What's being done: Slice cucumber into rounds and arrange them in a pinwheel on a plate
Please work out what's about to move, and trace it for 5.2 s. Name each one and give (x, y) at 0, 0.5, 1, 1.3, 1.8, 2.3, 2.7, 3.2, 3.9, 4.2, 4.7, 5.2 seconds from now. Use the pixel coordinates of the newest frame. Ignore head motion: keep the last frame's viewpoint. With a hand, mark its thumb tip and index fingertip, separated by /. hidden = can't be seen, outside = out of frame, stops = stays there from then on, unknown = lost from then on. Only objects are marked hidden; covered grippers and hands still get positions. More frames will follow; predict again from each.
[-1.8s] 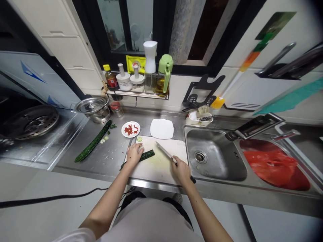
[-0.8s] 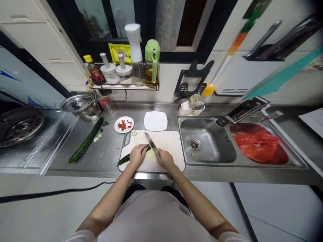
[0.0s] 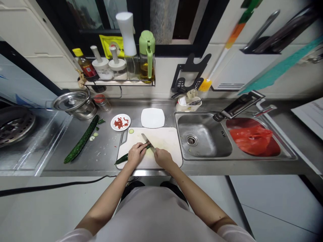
kitchen knife: (150, 145) (154, 150) (153, 150) (150, 146) (154, 151) (150, 147) (152, 150) (151, 148) (150, 146) (149, 145) (153, 150) (158, 146)
right hand: (156, 153)/(156, 153) (161, 158)/(159, 158) (159, 157)/(158, 157) (156, 154)/(155, 154) (161, 159)/(159, 159) (156, 154)/(154, 154) (158, 157)/(156, 157) (158, 156)/(156, 155) (156, 154)/(154, 153) (154, 151)/(153, 150) (160, 157)/(158, 157) (164, 153)/(163, 153)

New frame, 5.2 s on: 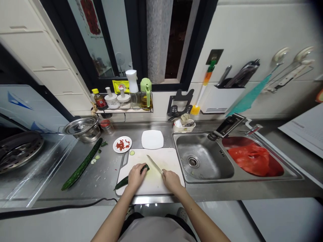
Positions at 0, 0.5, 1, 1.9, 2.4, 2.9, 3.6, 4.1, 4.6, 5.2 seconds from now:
kitchen knife: (157, 167) (161, 165) (161, 168) (164, 167) (165, 165) (165, 165) (164, 164) (164, 164) (160, 162) (155, 163)
cucumber slice: hidden (155, 158) (153, 161) (153, 159) (137, 155) (135, 152) stops
left hand: (145, 168)/(146, 164) (143, 158)/(143, 155) (154, 162)/(152, 158) (152, 157)/(152, 158) (135, 155)/(134, 156) (133, 152)/(132, 151) (133, 152)/(133, 153) (132, 153)/(132, 154) (138, 164)/(139, 164) (144, 167)/(146, 166)
right hand: (164, 174)/(163, 175) (167, 174)/(167, 165) (167, 177)/(167, 166) (170, 174)/(169, 165) (173, 174)/(173, 166) (173, 173)/(172, 166) (172, 173)/(170, 166) (170, 171)/(170, 168) (164, 168)/(164, 166) (160, 170)/(161, 173)

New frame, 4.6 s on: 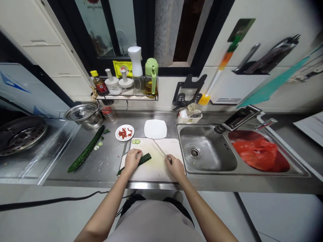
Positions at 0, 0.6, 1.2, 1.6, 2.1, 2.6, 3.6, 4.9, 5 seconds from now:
kitchen knife: (163, 152) (158, 153) (152, 156) (152, 156) (152, 157) (153, 160) (151, 158) (153, 160) (154, 163)
left hand: (141, 153)/(142, 153) (147, 156)/(148, 155) (148, 160)/(149, 157) stops
right hand: (167, 158)/(166, 156) (162, 160)/(163, 163) (159, 164)/(159, 166) (159, 165)/(159, 166) (158, 166)/(157, 166) (159, 168)/(158, 169) (158, 166)/(155, 166) (160, 169)/(158, 170) (161, 171)/(159, 171)

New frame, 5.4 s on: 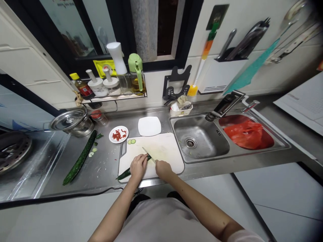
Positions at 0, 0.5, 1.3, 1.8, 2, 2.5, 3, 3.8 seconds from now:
kitchen knife: (151, 157) (148, 154) (149, 154) (150, 156) (153, 160) (156, 154) (159, 156) (162, 154)
cucumber slice: hidden hidden hidden hidden hidden (152, 151) (151, 151) (139, 145)
left hand: (146, 158)/(148, 155) (146, 158)/(147, 155) (145, 157)/(147, 154) (145, 157)/(147, 154) (145, 157)/(147, 154) (143, 154)/(144, 152) (146, 151)/(145, 145) (137, 146)/(136, 145)
right hand: (158, 165)/(156, 165) (155, 162)/(153, 162) (155, 162)/(154, 162) (158, 164)/(156, 164) (161, 167)/(159, 167) (163, 160)/(162, 158) (164, 162)/(163, 152) (171, 160)/(169, 152)

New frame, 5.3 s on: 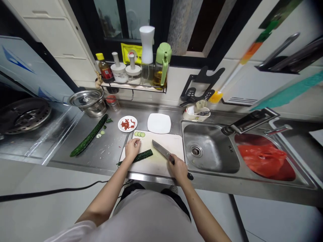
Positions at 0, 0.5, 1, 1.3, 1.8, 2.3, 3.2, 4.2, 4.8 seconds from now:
kitchen knife: (164, 152) (158, 149) (156, 151) (156, 152) (154, 150) (154, 152) (155, 155) (155, 156) (153, 153)
left hand: (140, 141)/(140, 140) (148, 153)/(150, 151) stops
right hand: (171, 161)/(170, 156) (163, 158)/(163, 160) (160, 159)/(160, 160) (160, 159)/(160, 161) (160, 160)/(159, 160) (160, 161)/(159, 161) (161, 164)/(160, 164) (161, 165)/(159, 165) (159, 162)/(157, 162)

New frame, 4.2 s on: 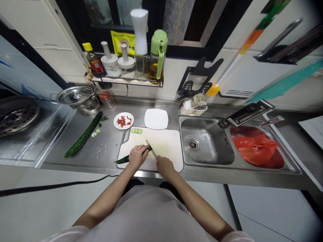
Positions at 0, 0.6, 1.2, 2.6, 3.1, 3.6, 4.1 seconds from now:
kitchen knife: (153, 152) (151, 149) (151, 150) (151, 149) (155, 156) (160, 151) (160, 147)
left hand: (148, 150)/(149, 146) (148, 150)/(149, 147) (148, 150)/(149, 147) (148, 150)/(149, 146) (147, 150)/(149, 146) (147, 150)/(148, 145) (141, 145)/(141, 140)
right hand: (159, 161)/(158, 161) (157, 158)/(156, 158) (158, 159)/(156, 158) (157, 159)/(156, 158) (162, 166)/(160, 164) (167, 159)/(165, 158) (167, 158)/(167, 150)

